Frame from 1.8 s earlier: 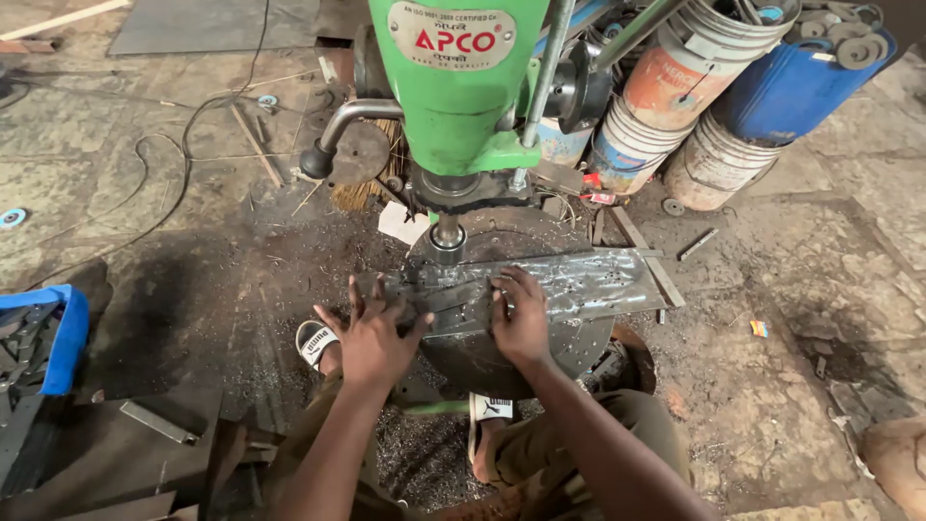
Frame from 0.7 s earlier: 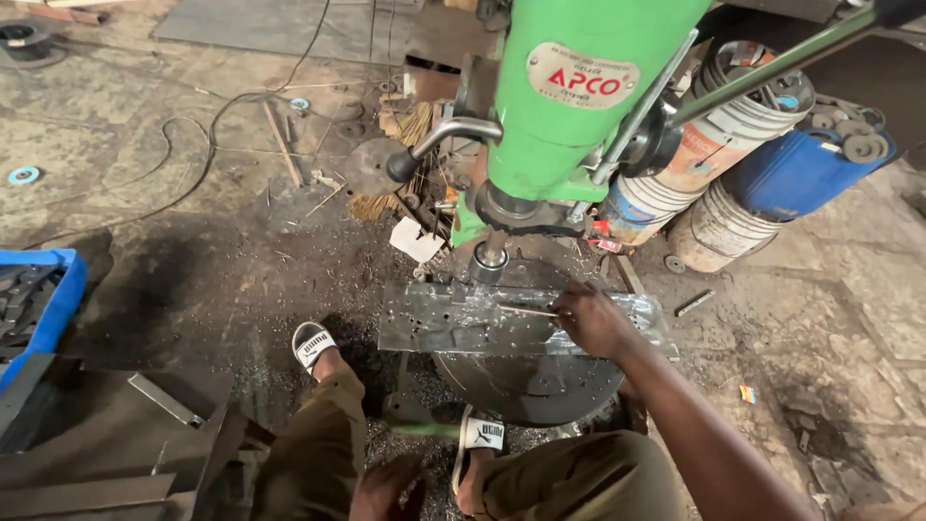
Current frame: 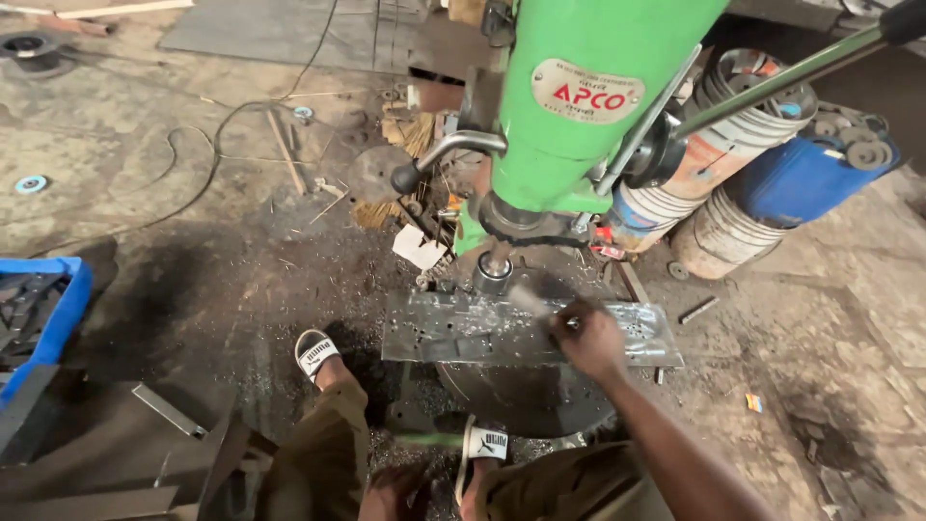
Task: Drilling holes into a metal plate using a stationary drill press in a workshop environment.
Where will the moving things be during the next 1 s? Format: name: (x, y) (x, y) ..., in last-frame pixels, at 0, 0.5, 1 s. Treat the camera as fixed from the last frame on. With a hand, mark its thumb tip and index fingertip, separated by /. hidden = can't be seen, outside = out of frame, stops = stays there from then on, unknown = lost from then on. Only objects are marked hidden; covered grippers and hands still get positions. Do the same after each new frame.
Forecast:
flat steel strip: (535, 305) (546, 303) (548, 325)
left hand: (425, 486)/(428, 458) (444, 378)/(427, 339) (436, 366)/(434, 343)
right hand: (550, 319)/(560, 318) (561, 314)/(567, 320) (567, 341)/(568, 344)

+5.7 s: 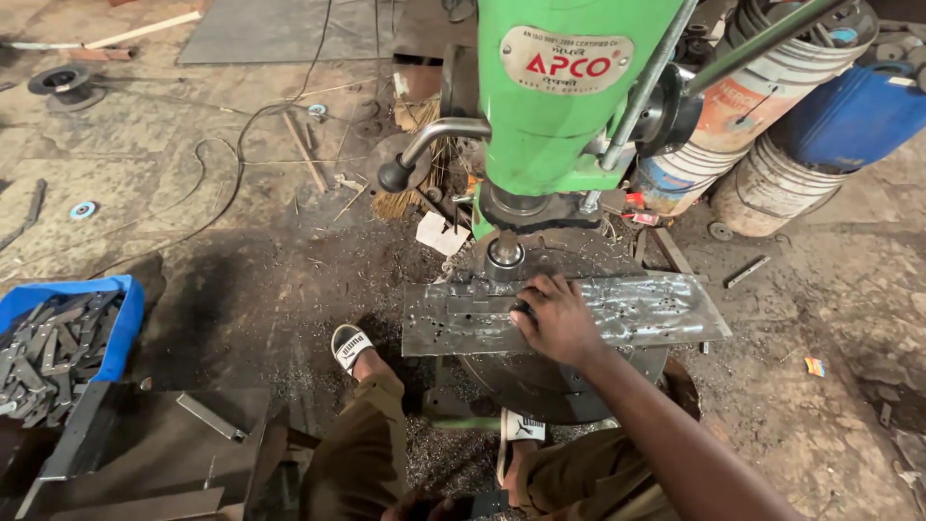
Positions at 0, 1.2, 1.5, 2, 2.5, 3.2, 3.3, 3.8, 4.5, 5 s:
flat steel strip: (466, 505) (422, 479) (474, 392) (475, 350) (484, 321) (477, 321) (477, 317) stops
left hand: (439, 491)/(431, 484) (418, 466)/(415, 468) (434, 390)/(436, 389) (455, 371)/(435, 344) (451, 335)/(430, 311) stops
right hand: (516, 316)/(524, 296) (549, 356)/(548, 338) (515, 421)/(513, 358) (512, 366)/(512, 335) (524, 336)/(532, 312) (517, 331)/(521, 311) stops

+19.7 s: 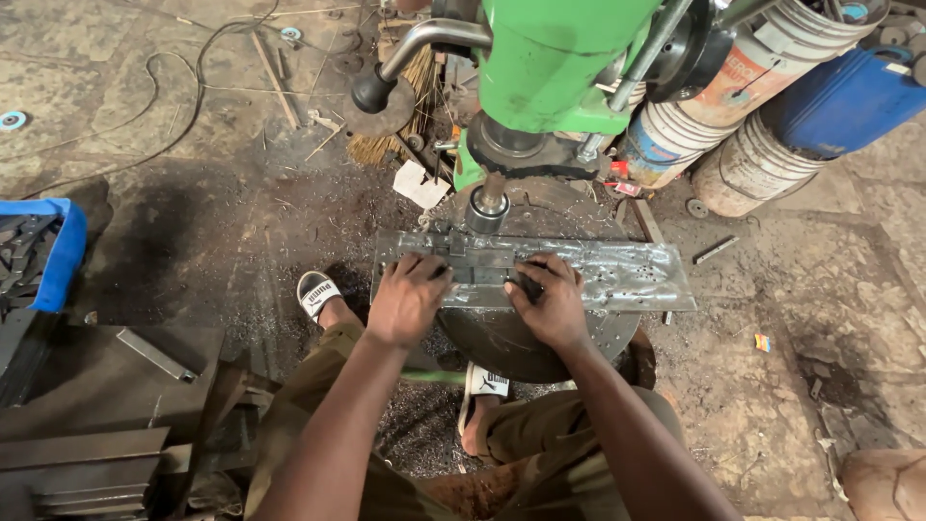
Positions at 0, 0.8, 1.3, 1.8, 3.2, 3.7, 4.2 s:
drill press feed lever: (745, 10) (745, 10) hidden hidden (625, 130) stops
right hand: (509, 290)/(518, 269) (715, 196)/(726, 180) unknown

